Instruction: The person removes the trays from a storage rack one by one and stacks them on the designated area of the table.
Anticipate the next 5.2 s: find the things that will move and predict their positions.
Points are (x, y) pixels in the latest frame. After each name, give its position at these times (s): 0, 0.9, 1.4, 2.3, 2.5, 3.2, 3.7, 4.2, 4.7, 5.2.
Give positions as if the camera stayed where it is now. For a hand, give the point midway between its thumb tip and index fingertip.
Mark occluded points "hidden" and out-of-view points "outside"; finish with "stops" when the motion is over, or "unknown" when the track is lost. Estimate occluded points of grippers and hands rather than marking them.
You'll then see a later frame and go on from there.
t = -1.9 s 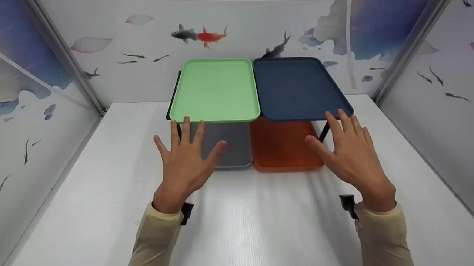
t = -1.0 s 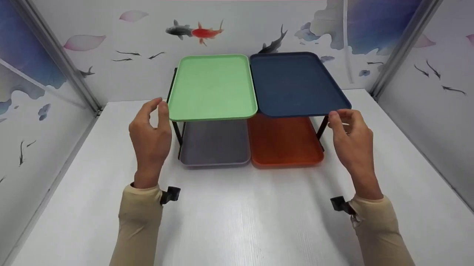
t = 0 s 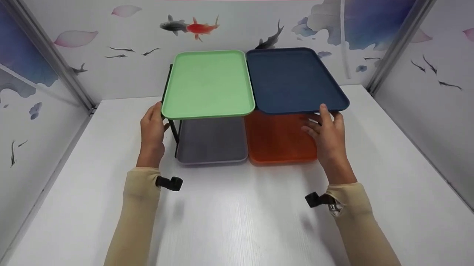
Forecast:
dark blue tray: (293, 79) (298, 81) (305, 76) (297, 87) (296, 90) (289, 104) (284, 112) (280, 121) (278, 131) (276, 141)
right hand: (327, 106) (329, 107) (338, 105) (344, 112) (345, 114) (350, 120) (353, 122) (351, 126) (351, 132) (348, 138)

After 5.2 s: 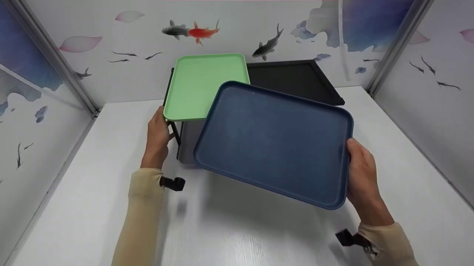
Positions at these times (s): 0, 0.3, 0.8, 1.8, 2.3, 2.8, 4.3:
dark blue tray: (276, 142) (273, 149) (270, 160) (266, 180) (262, 188) (262, 194) (264, 203)
right hand: (347, 138) (343, 142) (339, 151) (328, 161) (321, 167) (320, 169) (318, 175)

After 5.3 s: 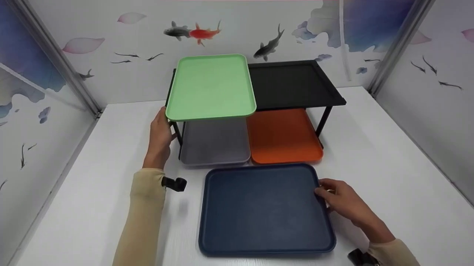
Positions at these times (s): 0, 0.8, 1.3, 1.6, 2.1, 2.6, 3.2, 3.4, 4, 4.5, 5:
light green tray: (212, 86) (212, 86) (212, 86) (212, 86) (212, 86) (212, 86) (212, 86) (211, 85) (214, 87) (229, 89) (230, 91)
right hand: (317, 186) (317, 191) (314, 177) (300, 156) (265, 137) (245, 126) (238, 118) (238, 117) (241, 113) (254, 112) (258, 113)

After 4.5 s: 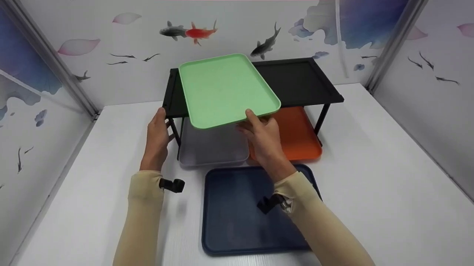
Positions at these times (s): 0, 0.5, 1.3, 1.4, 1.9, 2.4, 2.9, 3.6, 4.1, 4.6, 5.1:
light green tray: (226, 89) (227, 90) (235, 90) (237, 91) (240, 100) (240, 112) (245, 127) (254, 150) (258, 163) (264, 177) (267, 185)
right hand: (252, 111) (256, 112) (276, 110) (279, 111) (294, 116) (305, 124) (315, 128) (320, 141) (321, 149) (323, 158) (323, 164)

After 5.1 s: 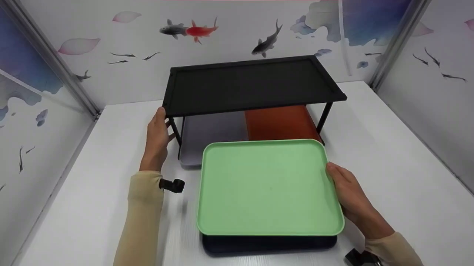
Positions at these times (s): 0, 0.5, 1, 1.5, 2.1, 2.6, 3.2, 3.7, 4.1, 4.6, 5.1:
light green tray: (268, 185) (269, 191) (270, 196) (272, 201) (267, 204) stops
right hand: (325, 163) (323, 168) (322, 173) (322, 175) (316, 184) (320, 184) (323, 162) (314, 157) (314, 154) (314, 142) (311, 137)

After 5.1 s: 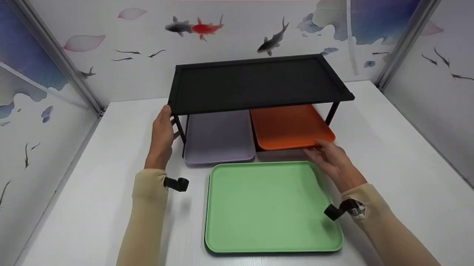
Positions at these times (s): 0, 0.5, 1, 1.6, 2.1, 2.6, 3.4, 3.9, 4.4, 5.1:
orange tray: (288, 119) (287, 119) (288, 120) (285, 123) (281, 129) (280, 137) (282, 148) (283, 157) (281, 167) (284, 184)
right hand: (317, 137) (316, 136) (317, 137) (321, 137) (324, 140) (328, 144) (335, 150) (338, 154) (337, 157) (335, 163)

